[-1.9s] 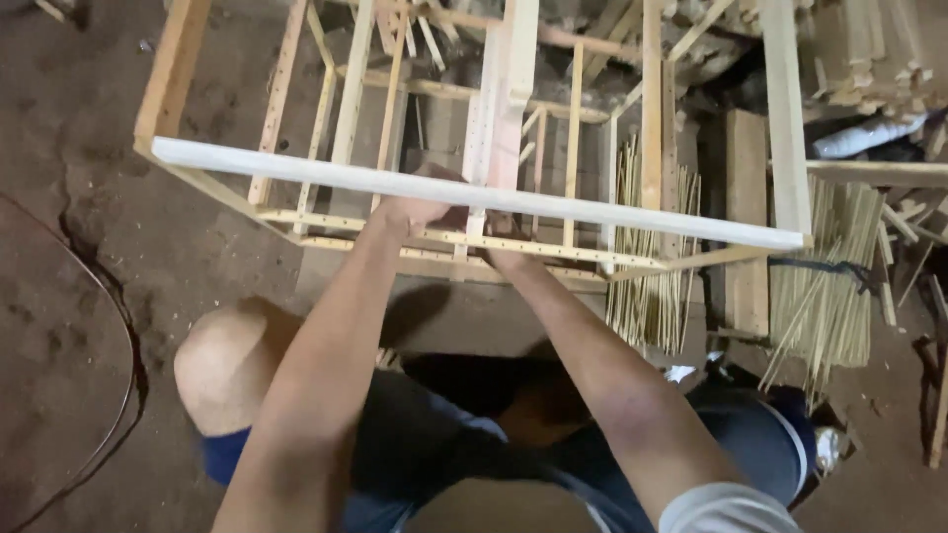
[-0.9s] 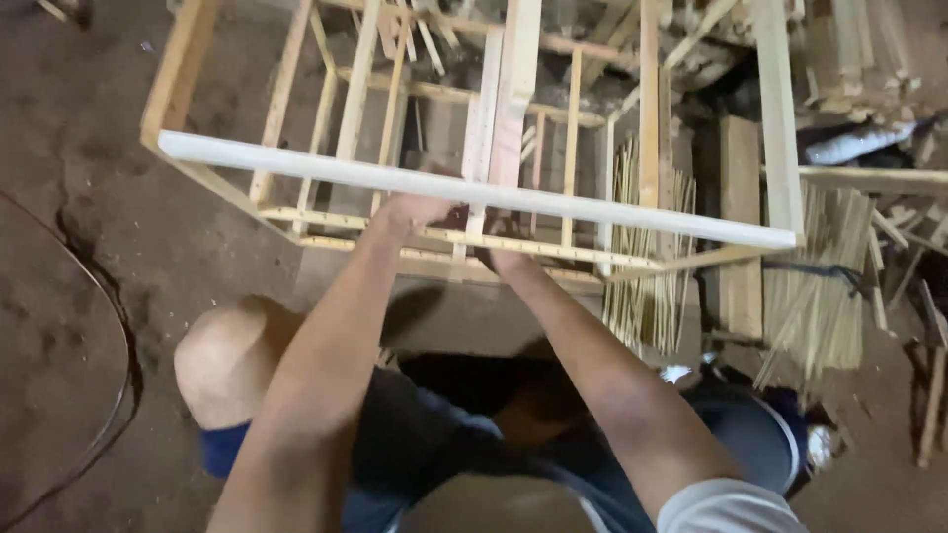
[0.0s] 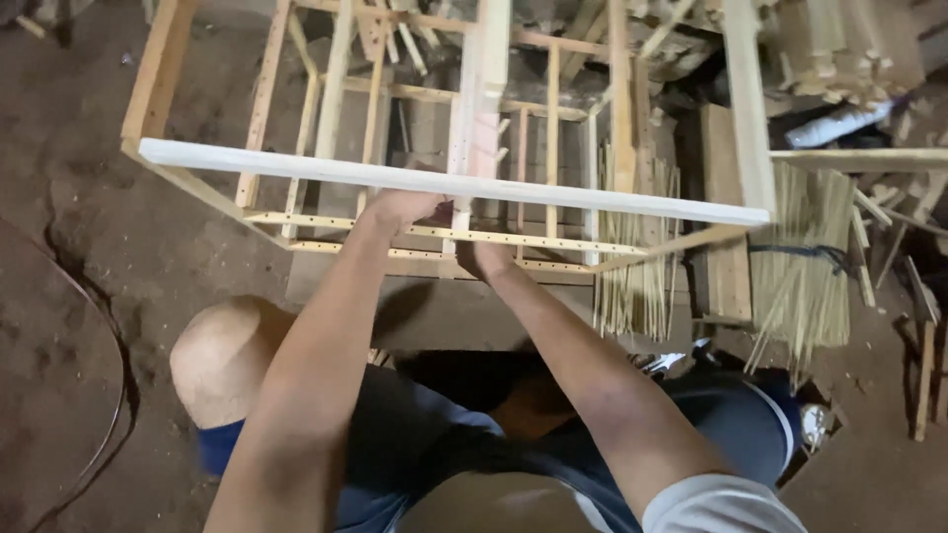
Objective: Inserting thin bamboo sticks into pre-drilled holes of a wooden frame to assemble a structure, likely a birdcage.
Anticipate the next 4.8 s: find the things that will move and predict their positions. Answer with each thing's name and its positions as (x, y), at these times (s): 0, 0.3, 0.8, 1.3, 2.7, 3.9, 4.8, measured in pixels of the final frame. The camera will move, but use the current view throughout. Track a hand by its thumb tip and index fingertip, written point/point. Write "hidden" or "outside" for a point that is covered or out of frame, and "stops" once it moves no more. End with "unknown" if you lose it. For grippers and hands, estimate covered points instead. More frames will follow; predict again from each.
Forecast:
thin bamboo stick: (487, 181) hidden hidden hidden (458, 156) stops
left hand: (457, 198)/(460, 200) (460, 212)/(454, 232) (637, 296)/(632, 291) (625, 298)/(615, 290) (642, 335)/(639, 332) (620, 313)/(614, 307) (641, 321)/(629, 325)
right hand: (455, 219)/(454, 209) (488, 272)/(483, 270) (668, 290)/(664, 287) (663, 293)/(658, 288) (660, 293)/(657, 289) (658, 300)/(651, 301) (643, 295)/(641, 291)

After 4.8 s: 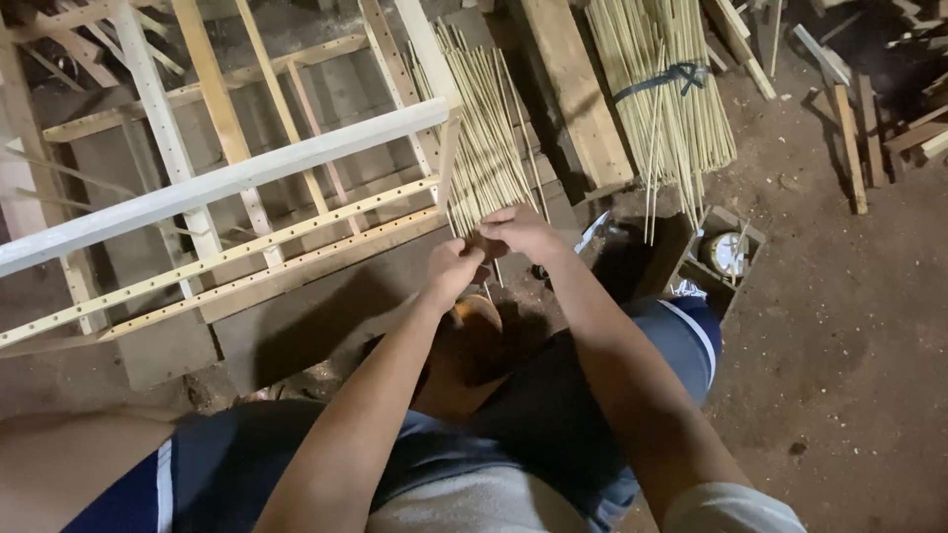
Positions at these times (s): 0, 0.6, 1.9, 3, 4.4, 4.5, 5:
thin bamboo stick: hidden hidden hidden (463, 177) outside outside outside
left hand: (487, 257)/(482, 264) (470, 255)/(459, 253) (478, 263)/(484, 257) (463, 245)/(454, 253) outside outside (27, 58)/(29, 44)
right hand: (478, 230)/(482, 224) (502, 224)/(503, 221) (477, 240)/(481, 231) (474, 214)/(478, 213) (93, 116)/(57, 112) (46, 81)/outside (185, 146)/(133, 100)

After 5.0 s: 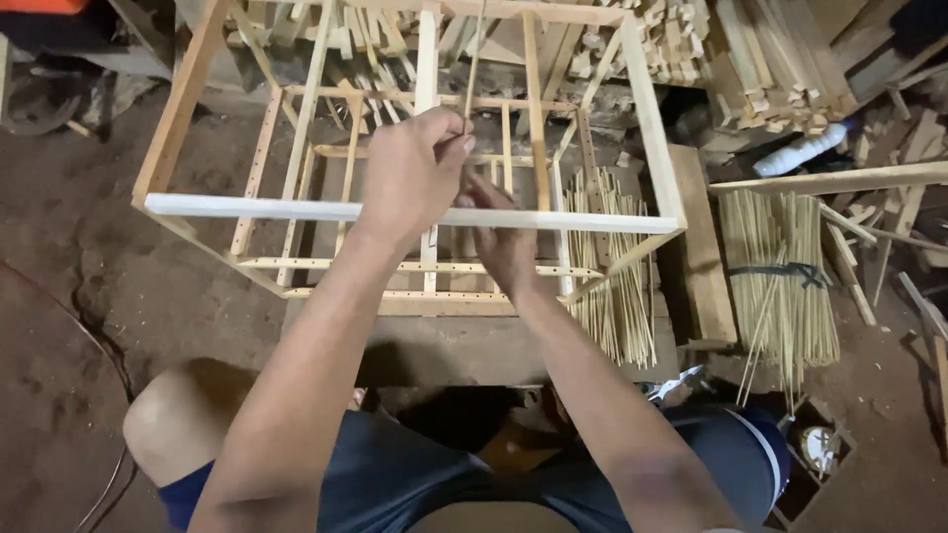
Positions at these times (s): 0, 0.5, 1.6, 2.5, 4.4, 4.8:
thin bamboo stick: (470, 104) (457, 108) (453, 104) (450, 183) (460, 249) (453, 237)
left hand: (462, 143)/(467, 137) (452, 116)/(457, 113) (441, 102)/(444, 99) (408, 115)/(401, 75) (418, 231)/(410, 234) (440, 232)/(435, 240)
right hand: (469, 206)/(465, 173) (446, 218)/(436, 224) (440, 220)/(452, 234) (460, 227)/(462, 242) (454, 270)/(451, 272) (463, 261)/(458, 268)

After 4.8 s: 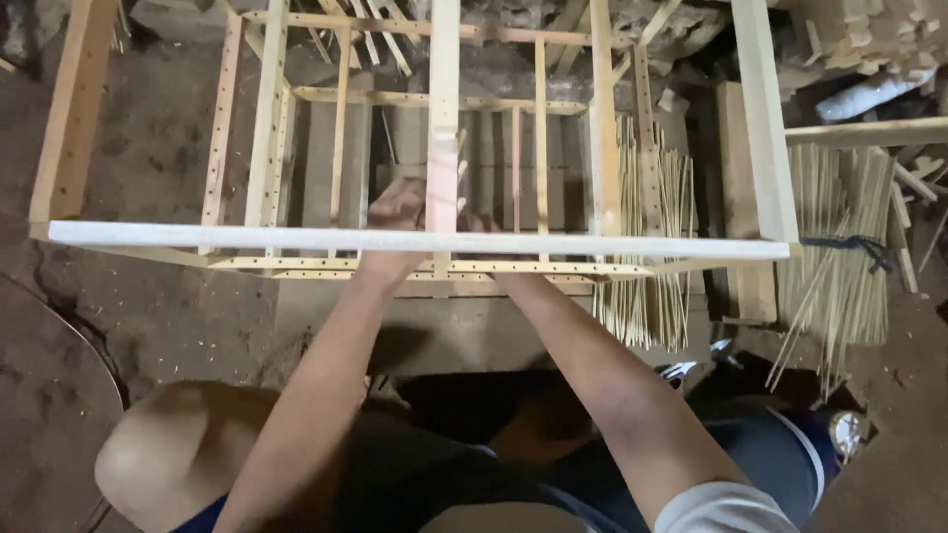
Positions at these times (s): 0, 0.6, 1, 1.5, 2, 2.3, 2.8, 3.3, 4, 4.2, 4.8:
thin bamboo stick: hidden hidden (700, 221) (698, 227) (791, 209) (836, 178) (661, 31) outside outside (478, 5) (490, 19)
left hand: (443, 205)/(438, 214) (560, 298)/(556, 296) (636, 308)/(630, 293) (652, 312)/(644, 299) (678, 304)/(679, 304) (661, 296)/(675, 298) (574, 162)/(559, 166) (508, 20)/outside (488, 60)/(483, 50) (484, 22)/(486, 2) (457, 78)/(443, 100)
right hand: (471, 232)/(465, 240) (535, 282)/(523, 280) (672, 297)/(664, 291) (690, 304)/(684, 300) (718, 277)/(710, 274) (733, 267)/(724, 266) (613, 146)/(603, 162) (522, 165)/(519, 148) (452, 138)/(451, 126) (463, 139)/(459, 131) (456, 152)/(459, 155)

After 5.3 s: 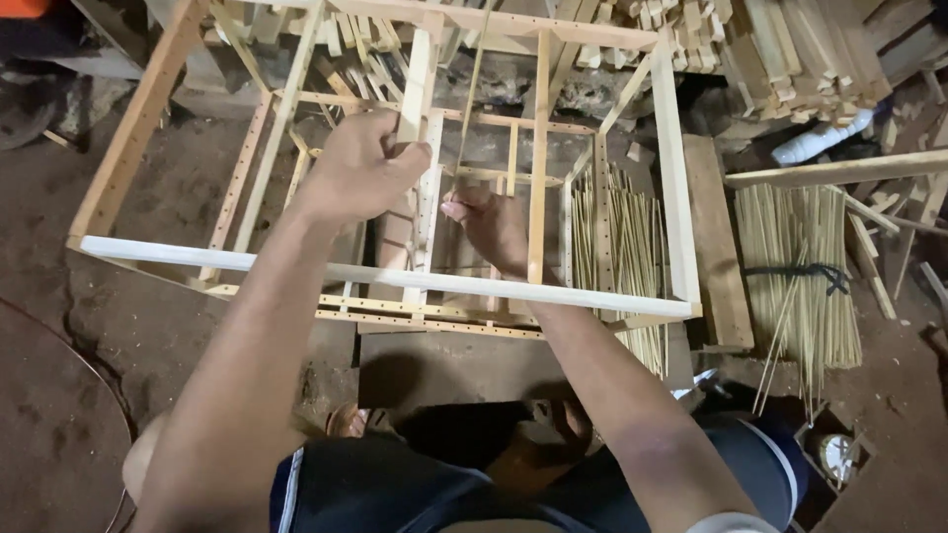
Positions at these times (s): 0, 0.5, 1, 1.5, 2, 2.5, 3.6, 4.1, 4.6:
wooden birdcage frame: (415, 170) (422, 182) (437, 189) stops
thin bamboo stick: (471, 96) (473, 110) (469, 113) (449, 124) (449, 134) (443, 163) (441, 203) (429, 206) (443, 197)
left hand: (416, 159)/(399, 177) (423, 166)/(409, 185) (472, 136)/(469, 67) (455, 93)/(464, 74) (452, 95)/(457, 83) (450, 133)/(457, 112) (443, 155)/(446, 144) (440, 154)/(444, 144) (446, 147)/(447, 138)
right hand: (439, 208)/(443, 208) (443, 216)/(446, 214) (449, 220)/(443, 221) (439, 235)/(439, 250) (447, 209)/(438, 210) (439, 233)/(450, 252) (443, 238)/(431, 239) (478, 289)/(462, 279) (481, 276)/(460, 258)

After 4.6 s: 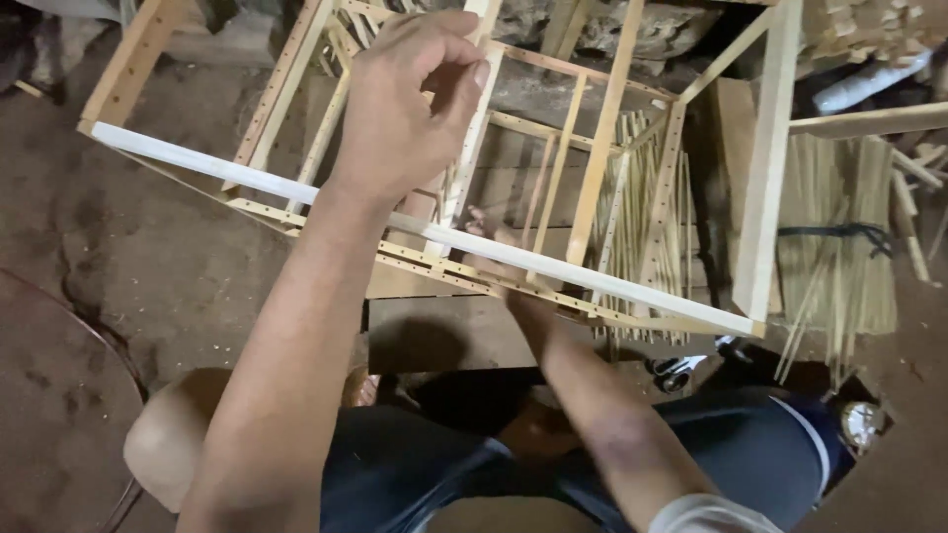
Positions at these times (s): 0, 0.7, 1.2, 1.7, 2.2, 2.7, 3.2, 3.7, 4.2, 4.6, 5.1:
thin bamboo stick: (459, 141) (465, 146) (467, 147) (449, 178) (426, 219) (426, 219) (426, 219) (426, 219) hidden hidden hidden
thin bamboo stick: hidden hidden hidden hidden hidden hidden (635, 216) (694, 230) (811, 168) (859, 157) outside
left hand: (473, 79)/(476, 67) (470, 96)/(480, 91) (475, 103)/(480, 99) (516, 194)/(537, 167) (702, 377)/(689, 360) (657, 322)/(654, 314) (662, 330)/(646, 317) (670, 345)/(678, 340) (705, 368)/(700, 367) (712, 404)/(713, 404) (634, 99)/(663, 29)
right hand: (495, 229)/(473, 209) (458, 215)/(447, 207) (468, 226)/(461, 219) (503, 324)/(496, 312) (665, 320)/(657, 320) (630, 283)/(629, 281) (621, 293)/(623, 293) (680, 316)/(675, 310) (736, 309)/(733, 292) (817, 270)/(817, 243) (592, 183)/(588, 142)

